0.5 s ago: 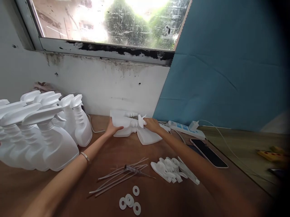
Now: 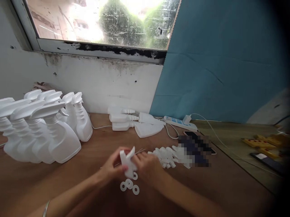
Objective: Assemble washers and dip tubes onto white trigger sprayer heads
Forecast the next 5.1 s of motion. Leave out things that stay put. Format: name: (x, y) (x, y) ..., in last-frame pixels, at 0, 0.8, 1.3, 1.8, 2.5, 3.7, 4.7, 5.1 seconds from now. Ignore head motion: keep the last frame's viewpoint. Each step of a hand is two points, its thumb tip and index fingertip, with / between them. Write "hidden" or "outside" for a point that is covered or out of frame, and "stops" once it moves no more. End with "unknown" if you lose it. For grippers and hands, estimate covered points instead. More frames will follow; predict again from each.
white trigger sprayer head: (128, 162) hidden hidden (130, 193) outside (132, 213) (125, 165) (126, 167)
translucent dip tube: (119, 162) hidden hidden (164, 177) (97, 169) (109, 161) stops
clear-handled screwdriver: (137, 161) (137, 161) (137, 161) (137, 161) (137, 161) (134, 159) (144, 188) (149, 203)

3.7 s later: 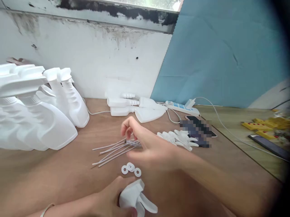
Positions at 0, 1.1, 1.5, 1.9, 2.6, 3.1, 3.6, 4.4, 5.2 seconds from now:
white trigger sprayer head: (135, 197) (125, 150) (126, 151) (125, 149) (125, 148) (127, 150) (127, 150) stops
clear-handled screwdriver: (134, 143) (144, 170) (149, 181) (147, 178) (145, 176) (148, 170) (149, 159) (149, 155) (149, 151)
white ring washer: hidden (127, 153) (127, 154) (128, 152) (127, 150) (129, 153) (129, 153) (128, 155) (132, 158)
left hand: (138, 214)/(138, 197) (127, 144)/(129, 150) (128, 143)/(130, 150) (128, 143)/(127, 154) (127, 141)/(126, 153) (130, 143)/(126, 154) (130, 144)/(125, 155) (129, 144)/(126, 154) (132, 147)/(128, 153)

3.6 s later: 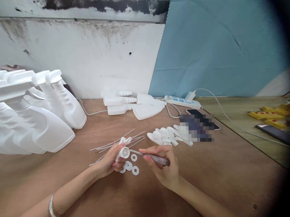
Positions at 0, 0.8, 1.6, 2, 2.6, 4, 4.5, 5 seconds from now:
clear-handled screwdriver: (149, 157) (149, 153) (150, 149) (150, 150) (149, 149) (148, 148) (148, 149) (148, 152)
white ring washer: (126, 153) (125, 154) (129, 157) (129, 158) (129, 158) (127, 155) (127, 154) (131, 159)
left hand: (126, 143)/(122, 154) (125, 143)/(123, 153) (128, 146)/(125, 152) (128, 148)/(126, 150) (128, 148)/(127, 150) (125, 145)/(126, 147) (125, 145)/(126, 144) (122, 144)/(121, 146)
right hand: (146, 156)/(155, 153) (149, 152)/(159, 149) (151, 145)/(160, 144) (151, 144)/(160, 144) (151, 144)/(159, 144) (151, 141)/(157, 143) (150, 142)/(155, 144) (151, 144)/(156, 146)

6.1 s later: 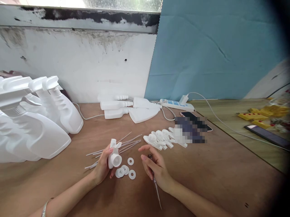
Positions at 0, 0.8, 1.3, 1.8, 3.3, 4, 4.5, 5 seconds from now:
white trigger sprayer head: (114, 154) (126, 159) (149, 148) stops
clear-handled screwdriver: (155, 181) (158, 189) stops
white plastic bottle: (44, 137) (44, 137) (44, 137) (44, 137) (44, 137) (42, 135) (89, 135) (93, 147)
white trigger sprayer head: (13, 101) (13, 101) (13, 101) (13, 101) (13, 101) (4, 104) (114, 120) (145, 166)
left hand: (114, 146)/(118, 152) (120, 150)/(129, 148) (121, 153)/(126, 152) (122, 154)/(126, 158) (54, 146)/(17, 135) (63, 141)/(26, 137) (88, 144)/(78, 132) (94, 150)/(100, 151)
right hand: (142, 154)/(141, 153) (138, 159)/(144, 166) (156, 147)/(162, 156) (157, 145)/(162, 155) (136, 166)/(132, 168) (135, 164)/(134, 167) (135, 166)/(133, 153) (135, 202)/(136, 153)

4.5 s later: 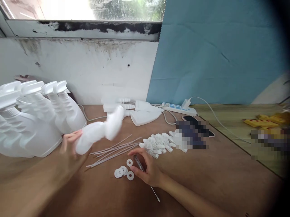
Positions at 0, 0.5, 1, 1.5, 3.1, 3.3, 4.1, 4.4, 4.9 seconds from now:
white plastic bottle: (91, 135) (94, 146) (92, 145) (95, 145) (106, 130) (110, 128) (107, 126) stops
white trigger sprayer head: (114, 122) (140, 166) (137, 154) (137, 162) (179, 194) (172, 188) (152, 170) (135, 166) (128, 167)
translucent dip tube: hidden hidden hidden hidden (140, 143) (132, 144) (102, 147) (90, 154) (80, 158)
left hand: (90, 143)/(81, 132) (95, 150)/(100, 150) (96, 149)/(102, 150) (93, 152)/(104, 146) (99, 135)/(102, 124) (106, 134)/(109, 123) (119, 149)/(123, 136) (125, 172)/(127, 167) (121, 164)/(118, 171)
right hand: (132, 166)/(131, 154) (130, 200)/(133, 154) (130, 163)/(129, 154) (131, 165)/(132, 158) (167, 175)/(165, 180) unknown

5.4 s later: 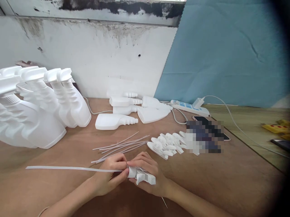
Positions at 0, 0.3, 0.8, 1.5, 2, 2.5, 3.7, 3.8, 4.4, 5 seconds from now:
white trigger sprayer head: (141, 176) (143, 177) (143, 178) (143, 176) (144, 177) (144, 176) (144, 176) (144, 176) (147, 172) (147, 172)
translucent dip tube: (77, 169) (78, 171) (72, 179) (88, 197) (94, 198) (97, 195) (94, 195) (93, 195) (80, 185) (132, 159)
left hand: (129, 169)/(128, 179) (131, 171)/(128, 182) (130, 172)/(129, 183) (129, 173)/(132, 182) (130, 175)/(132, 183) (130, 175)/(132, 183) (131, 178)/(129, 189) (131, 179)/(130, 190) (117, 153)/(125, 155) (109, 149)/(112, 148)
right hand: (132, 179)/(128, 165) (132, 183)/(130, 168) (133, 183)/(130, 168) (134, 185)/(129, 167) (135, 186)/(131, 170) (135, 187)/(131, 171) (137, 191)/(132, 174) (139, 191)/(133, 175) (141, 185)/(133, 170) (141, 186)/(134, 171)

